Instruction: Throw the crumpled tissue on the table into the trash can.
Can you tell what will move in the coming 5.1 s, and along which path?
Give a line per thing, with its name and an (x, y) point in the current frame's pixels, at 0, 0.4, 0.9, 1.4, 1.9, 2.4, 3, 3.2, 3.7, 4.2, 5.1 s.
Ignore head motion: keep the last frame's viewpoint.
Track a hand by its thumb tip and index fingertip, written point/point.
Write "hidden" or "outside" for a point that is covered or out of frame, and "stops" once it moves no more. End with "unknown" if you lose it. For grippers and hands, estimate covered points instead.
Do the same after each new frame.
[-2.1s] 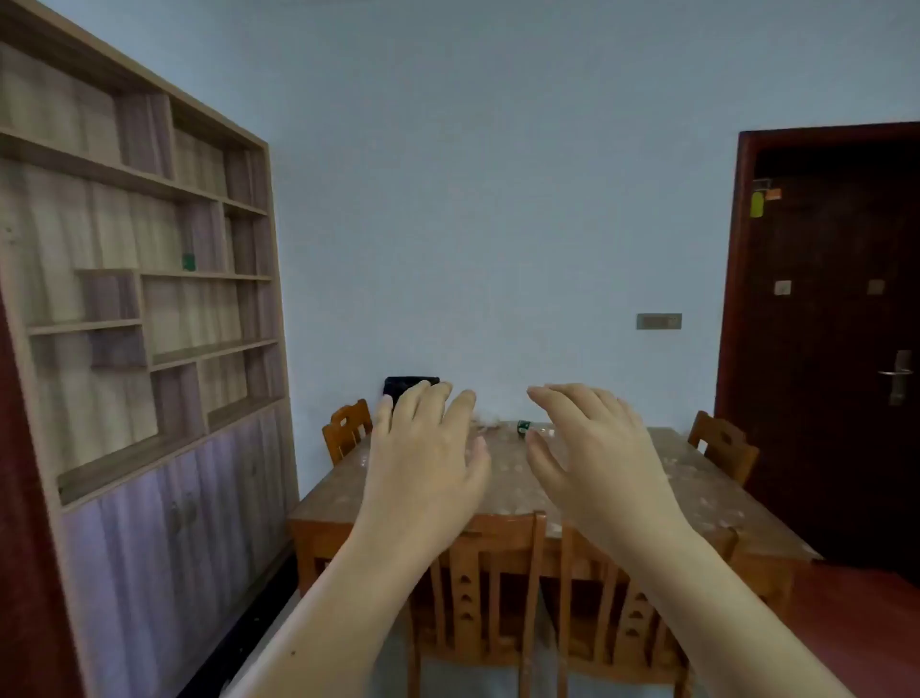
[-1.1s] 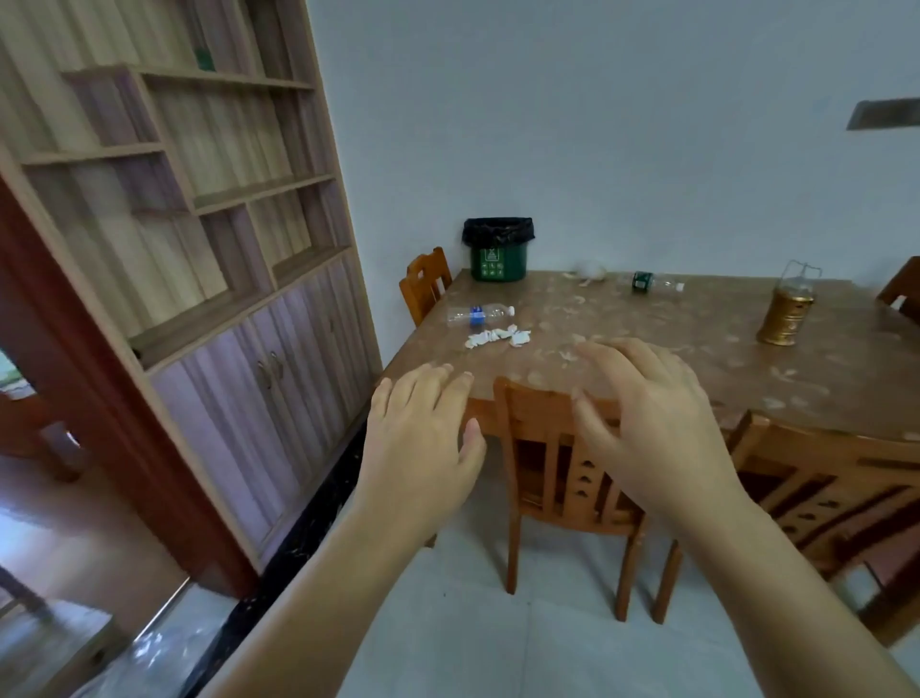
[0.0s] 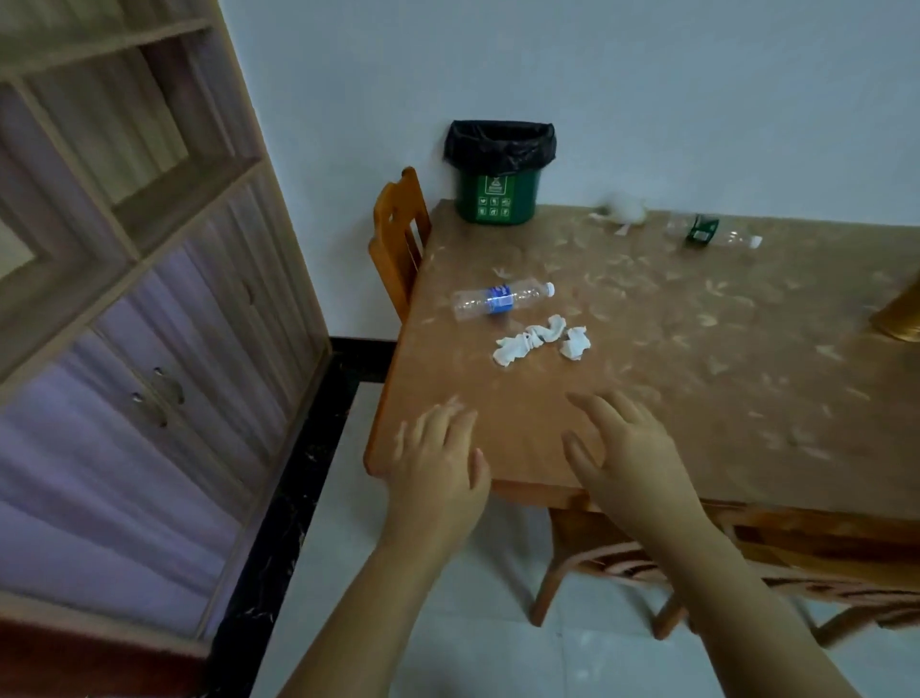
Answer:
crumpled white tissue: (510, 348) (510, 348) (510, 348) (521, 348) (521, 360) (509, 349) (373, 307) (303, 305) (271, 272) (335, 201) (407, 136)
crumpled white tissue: (575, 343) (575, 343) (575, 343) (571, 340) (571, 351) (553, 354) (422, 301) (352, 290) (312, 258) (367, 183) (432, 132)
left hand: (475, 450)/(472, 412) (507, 346)/(510, 330) (521, 342)/(526, 328) (522, 349)/(518, 331) (516, 356)/(517, 347) (506, 348)/(505, 339) (369, 309)/(367, 295) (295, 308)/(294, 293) (265, 273)/(260, 252) (328, 200)/(329, 184) (398, 131)/(399, 120)
right hand: (568, 438)/(571, 395) (574, 349)/(581, 322) (587, 340)/(594, 325) (564, 347)/(569, 337) (561, 358)/(567, 348) (545, 353)/(550, 349) (418, 305)/(420, 296) (347, 293)/(349, 285) (304, 260)/(306, 251) (359, 181)/(363, 177) (424, 128)/(428, 124)

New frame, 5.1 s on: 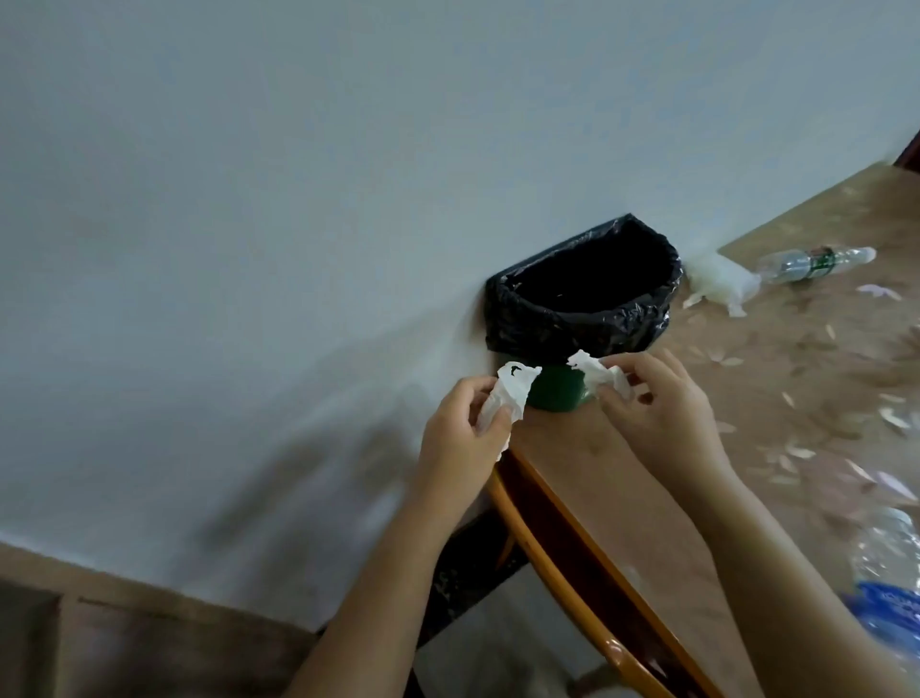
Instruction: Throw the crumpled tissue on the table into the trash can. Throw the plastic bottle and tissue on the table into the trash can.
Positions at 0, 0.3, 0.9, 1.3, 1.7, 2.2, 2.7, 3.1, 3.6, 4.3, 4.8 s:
crumpled white tissue: (509, 391) (538, 305) (570, 305) hidden hidden hidden hidden hidden hidden hidden hidden
crumpled white tissue: (599, 374) (612, 288) (625, 279) hidden hidden hidden hidden hidden hidden hidden hidden
left hand: (508, 405)/(508, 384) (538, 306)/(536, 288) (567, 266)/(562, 246) (558, 305)/(556, 287) (560, 387)/(558, 362) (646, 497)/(648, 456) outside/(912, 578) outside outside/(907, 615) outside/(893, 598) outside/(880, 594)
right hand: (597, 382)/(597, 368) (611, 295)/(610, 281) (618, 282)/(626, 262) (607, 314)/(615, 291) (613, 412)/(620, 379) (702, 518)/(716, 469) outside outside outside outside outside

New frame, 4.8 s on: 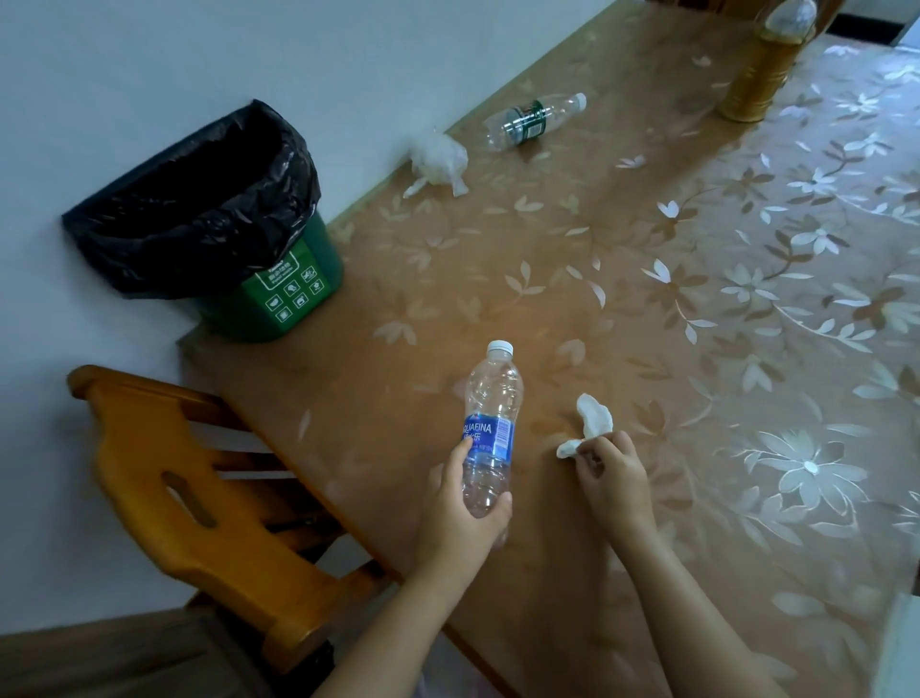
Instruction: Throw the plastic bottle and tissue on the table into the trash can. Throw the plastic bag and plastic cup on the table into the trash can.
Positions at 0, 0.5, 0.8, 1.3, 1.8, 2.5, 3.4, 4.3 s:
twisted white tissue: (589, 425) (525, 354) (436, 295) (251, 187) (214, 152) hidden hidden hidden
clear plastic bottle with blue label: (489, 435) (419, 383) (305, 323) (124, 222) (115, 189) (172, 208) hidden hidden
left hand: (507, 495)/(472, 435) (435, 445)/(394, 382) (309, 385)/(255, 320) (97, 263)/(55, 207) (89, 211)/(50, 168) (127, 198)/(96, 160) (255, 297)/(253, 273) (548, 593)/(544, 512)
right hand: (581, 458)/(580, 461) (523, 391)/(522, 390) (438, 334)/(432, 331) (254, 221)/(246, 218) (212, 175)/(210, 173) (225, 198)/(222, 181) (299, 272)/(317, 247) (598, 592)/(614, 529)

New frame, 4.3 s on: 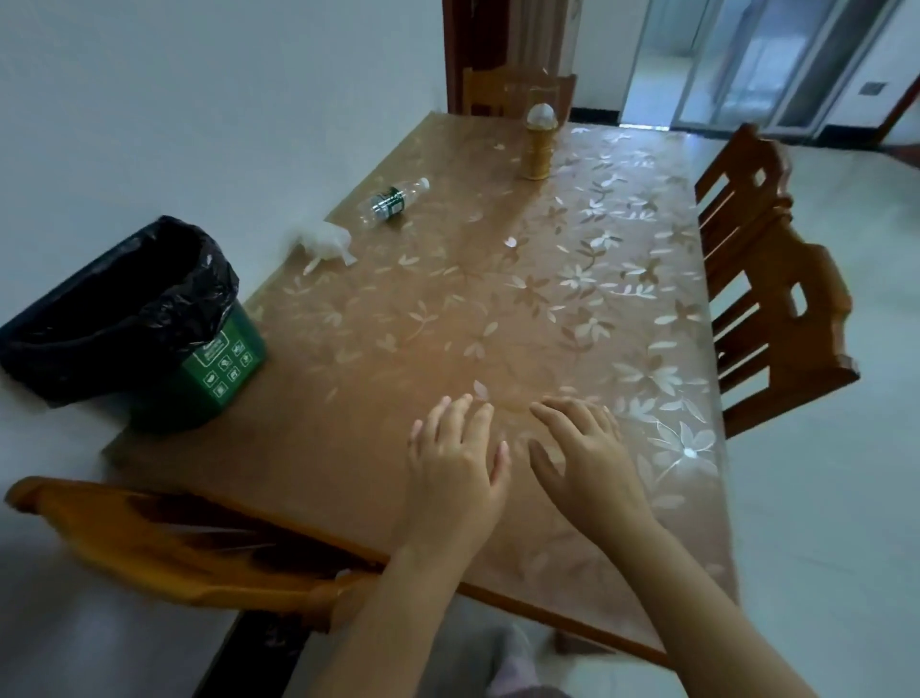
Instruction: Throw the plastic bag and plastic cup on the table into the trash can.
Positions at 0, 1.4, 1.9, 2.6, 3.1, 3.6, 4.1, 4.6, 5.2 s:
left hand: (503, 443)/(488, 411) outside (774, 313)/(747, 291) (617, 307)/(583, 296) (548, 446)/(503, 430) (437, 477)/(403, 446) (330, 350)/(308, 323) (335, 280)/(326, 262) (344, 266)/(333, 249)
right hand: (533, 441)/(532, 409) outside (816, 293)/(798, 267) (618, 277)/(596, 251) (553, 402)/(531, 366) (465, 430)/(452, 392) (394, 334)/(389, 305) (380, 256)/(381, 241) (384, 238)/(378, 217)

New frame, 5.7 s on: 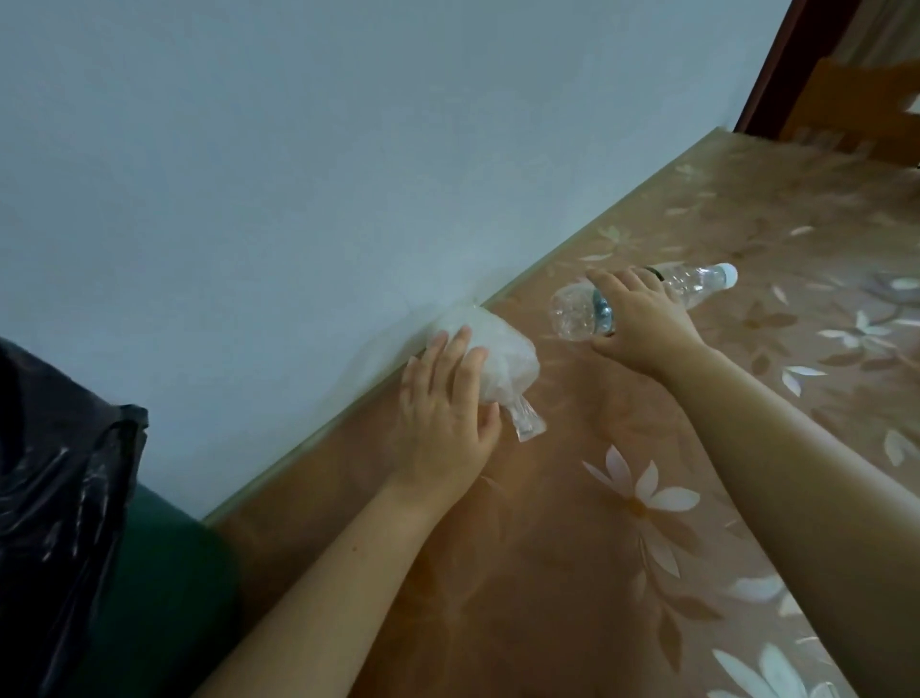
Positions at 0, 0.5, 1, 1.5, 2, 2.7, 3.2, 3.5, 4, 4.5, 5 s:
clear plastic bottle with green label: (641, 298) (648, 306) (672, 330) (779, 536) outside hidden hidden hidden hidden hidden hidden
white translucent plastic bag: (486, 360) (487, 368) (484, 397) (498, 481) outside hidden hidden hidden hidden hidden hidden
left hand: (494, 400)/(481, 350) (477, 404)/(470, 394) (478, 443)/(471, 437) (498, 528)/(490, 527) outside unknown
right hand: (592, 325)/(591, 265) (587, 342)/(586, 278) (592, 367)/(584, 306) (615, 537)/(633, 442) outside unknown

